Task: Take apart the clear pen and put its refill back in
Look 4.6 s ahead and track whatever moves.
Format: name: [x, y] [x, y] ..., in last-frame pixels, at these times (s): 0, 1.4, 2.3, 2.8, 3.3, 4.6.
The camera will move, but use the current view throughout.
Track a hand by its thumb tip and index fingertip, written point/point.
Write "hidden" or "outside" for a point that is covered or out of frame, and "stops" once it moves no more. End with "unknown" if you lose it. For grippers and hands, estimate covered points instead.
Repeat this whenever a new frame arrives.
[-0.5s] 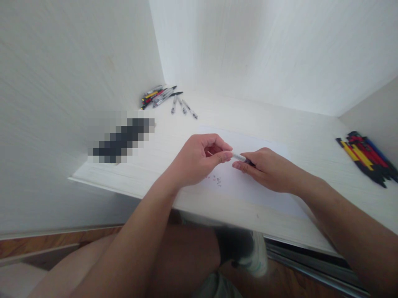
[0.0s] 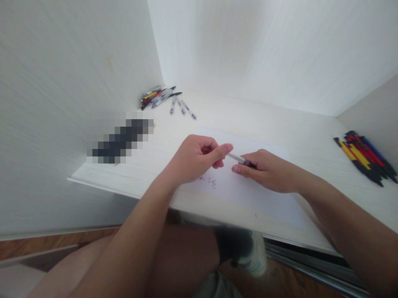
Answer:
clear pen with black grip: [243, 161] [244, 163] [244, 165] [245, 165] [245, 166] [252, 143]
left hand: [231, 146]/[223, 164] [229, 153]/[220, 166] [232, 154]/[217, 172] [234, 157]/[221, 169] [240, 155]/[216, 169] [233, 157]/[233, 164]
right hand: [230, 168]/[244, 177] [231, 167]/[244, 176] [232, 170]/[243, 176] [232, 170]/[245, 177] [232, 170]/[244, 178] [244, 146]/[255, 155]

